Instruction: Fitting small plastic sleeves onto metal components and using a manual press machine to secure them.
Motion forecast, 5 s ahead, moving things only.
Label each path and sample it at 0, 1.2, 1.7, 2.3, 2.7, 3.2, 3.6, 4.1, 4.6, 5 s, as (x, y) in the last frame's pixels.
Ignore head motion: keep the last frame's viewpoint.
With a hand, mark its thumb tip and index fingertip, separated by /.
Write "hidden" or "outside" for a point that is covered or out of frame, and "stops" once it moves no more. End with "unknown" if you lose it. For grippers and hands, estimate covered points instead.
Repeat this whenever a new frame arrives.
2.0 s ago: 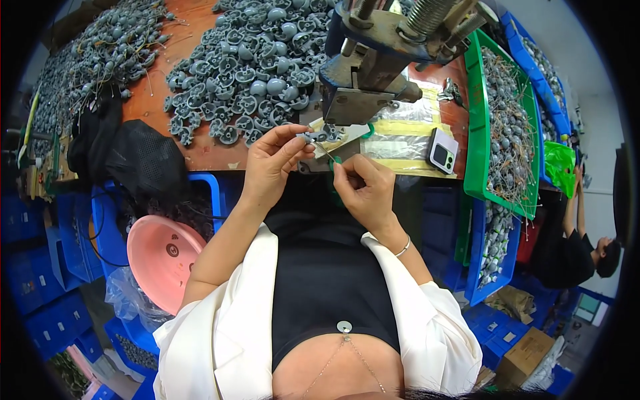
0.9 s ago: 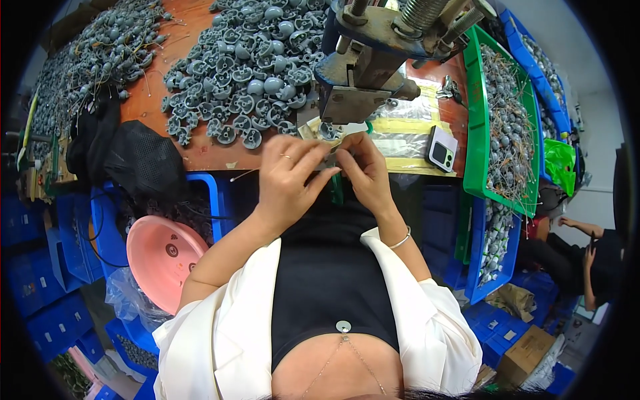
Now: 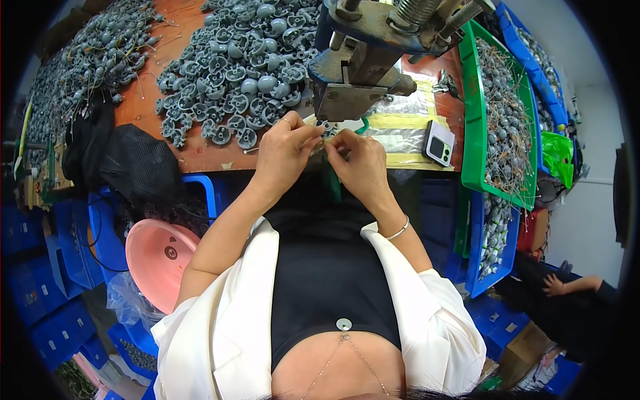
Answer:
press lever with red ball knob: hidden (477, 164) (443, 80) (399, 16) (399, 16) (399, 16) (399, 16) (399, 16) hidden hidden
thin metal cable with grey plastic end: (320, 143) (317, 142) (321, 139) (323, 151) (119, 37) hidden hidden hidden hidden hidden
grey plastic half-shell: (327, 128) (327, 128) (325, 129) (332, 146) (111, 42) hidden hidden hidden hidden hidden
small grey plastic sleeve: (326, 132) (318, 126) (325, 127) (331, 144) (112, 39) hidden hidden hidden hidden hidden
grey plastic half-shell: hidden hidden hidden hidden hidden hidden hidden (271, 46) (271, 95) (325, 127)
left hand: (318, 139)/(322, 127) (316, 139)/(318, 122) (317, 136)/(316, 120) (309, 170)/(306, 165) (85, 78)/(99, 61) (282, 53)/(284, 39) (269, 59)/(274, 47) (252, 66)/(265, 44) (275, 105)/(277, 82) (322, 138)/(323, 125)
right hand: (332, 144)/(340, 146) (436, 158)/(443, 152) (332, 144)/(341, 147) (344, 159)/(351, 158) (468, 106)/(462, 104) (497, 98)/(503, 106) (532, 94)/(528, 96) (565, 90)/(562, 88) (596, 176)/(591, 147) (434, 231)/(434, 225)

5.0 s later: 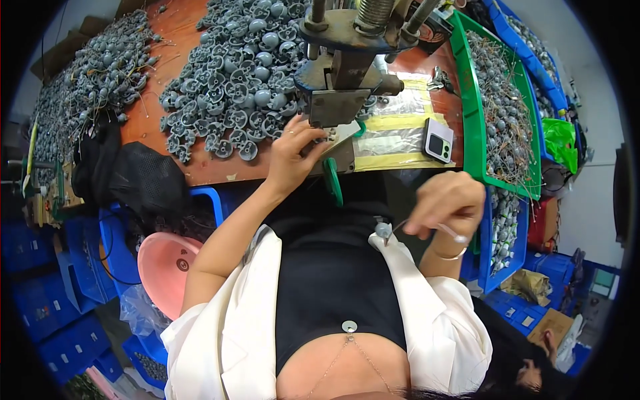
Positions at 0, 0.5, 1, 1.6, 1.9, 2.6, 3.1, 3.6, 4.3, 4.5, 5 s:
press lever with red ball knob: hidden hidden hidden hidden hidden hidden hidden hidden (381, 55) (408, 29) (434, 151)
thin metal cable with grey plastic end: (406, 222) (388, 198) (386, 183) (335, 160) (322, 156) (334, 165) (331, 147) (320, 143) (328, 148) (328, 146) (316, 143)
small grey plastic sleeve: hidden hidden (272, 65) (289, 118) (301, 146) (335, 160) (342, 148) (321, 136) (324, 134) (323, 133) (318, 136)
left hand: (322, 145)/(321, 133) (310, 145)/(322, 135) (276, 75)/(283, 65) (280, 112)/(290, 107) (291, 139)/(305, 137) (333, 170)/(341, 152) (262, 141)/(255, 121) (314, 145)/(310, 135) (314, 143)/(314, 132) (316, 143)/(313, 133) (304, 153)/(301, 146)
right hand: (433, 227)/(432, 221) (403, 198)/(402, 195) (399, 184)/(392, 184) (341, 163)/(352, 171) (329, 161)/(341, 168) (346, 162)/(345, 170) (346, 147)/(351, 149) (329, 147)/(333, 135) (387, 38)/(378, 31) (406, 11)/(397, 5) (407, 136)/(435, 111)

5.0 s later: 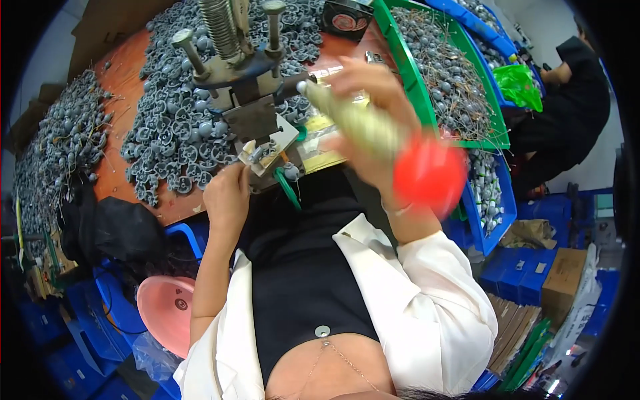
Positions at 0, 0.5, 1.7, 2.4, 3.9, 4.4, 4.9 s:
press lever with red ball knob: (372, 132) (279, 35) (279, 35) hidden hidden hidden hidden
thin metal cable with grey plastic end: (262, 158) (111, 125) hidden hidden hidden hidden hidden
thin metal cable with grey plastic end: hidden hidden (488, 34) (417, 124) (271, 168) (281, 172) (271, 169)
grey plastic half-shell: (262, 153) (115, 115) hidden hidden hidden hidden hidden
small grey plastic sleeve: (262, 151) (115, 114) hidden hidden hidden hidden hidden
grey plastic half-shell: hidden hidden (191, 102) (261, 148) stops
small grey plastic sleeve: hidden hidden hidden hidden (244, 163) (280, 161) (274, 168)
left hand: (253, 170)/(250, 164) (94, 158)/(104, 146) (196, 110)/(195, 98) (267, 153)/(254, 141) (251, 168)/(243, 155) (277, 183)/(282, 167) (258, 177)/(249, 157)
right hand: (319, 124)/(338, 92) (431, 63)/(432, 61) (502, 29)/(502, 28) (415, 123)/(405, 121) (284, 171)/(294, 176) (287, 162)/(283, 172) (282, 160)/(284, 156)

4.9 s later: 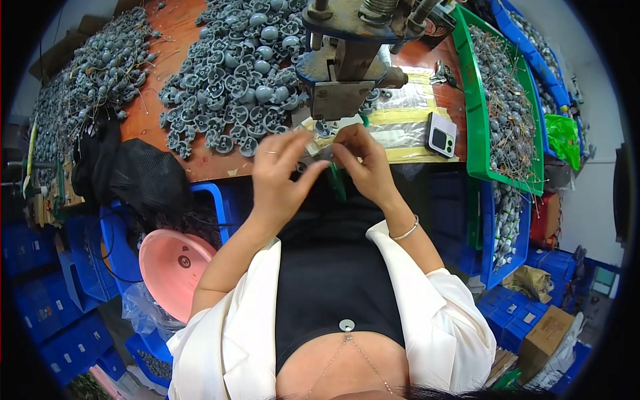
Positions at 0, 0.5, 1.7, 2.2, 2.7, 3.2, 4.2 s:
press lever with red ball knob: hidden hidden (433, 44) (353, 20) (353, 20) (353, 20) hidden
thin metal cable with grey plastic end: (325, 152) (322, 140) (322, 141) (112, 42) hidden hidden hidden
grey plastic half-shell: (325, 128) (325, 128) (325, 133) (114, 36) hidden hidden hidden
small grey plastic sleeve: (328, 152) (323, 131) (321, 130) (114, 35) hidden hidden hidden
grey plastic half-shell: hidden hidden hidden hidden hidden (218, 77) (322, 130)
left hand: (311, 157)/(309, 135) (315, 139)/(312, 128) (306, 154)/(304, 154) (78, 69)/(91, 52) (248, 86)/(240, 71) (220, 83)/(216, 67) (310, 142)/(313, 128)
right hand: (339, 145)/(342, 142) (334, 142)/(340, 144) (448, 96)/(464, 79) (496, 110)/(498, 112) (556, 91)/(549, 94) (570, 85)/(567, 80) (520, 178)/(516, 164)

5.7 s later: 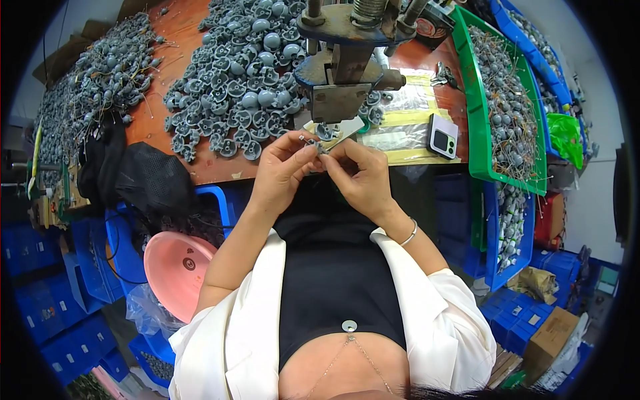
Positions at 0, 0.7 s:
thin metal cable with grey plastic end: (322, 150) (348, 143)
small grey plastic sleeve: (310, 143) (353, 140)
left hand: (313, 150)/(314, 138) (266, 131)/(252, 114)
right hand: (327, 157)/(337, 163) (355, 140)/(357, 141)

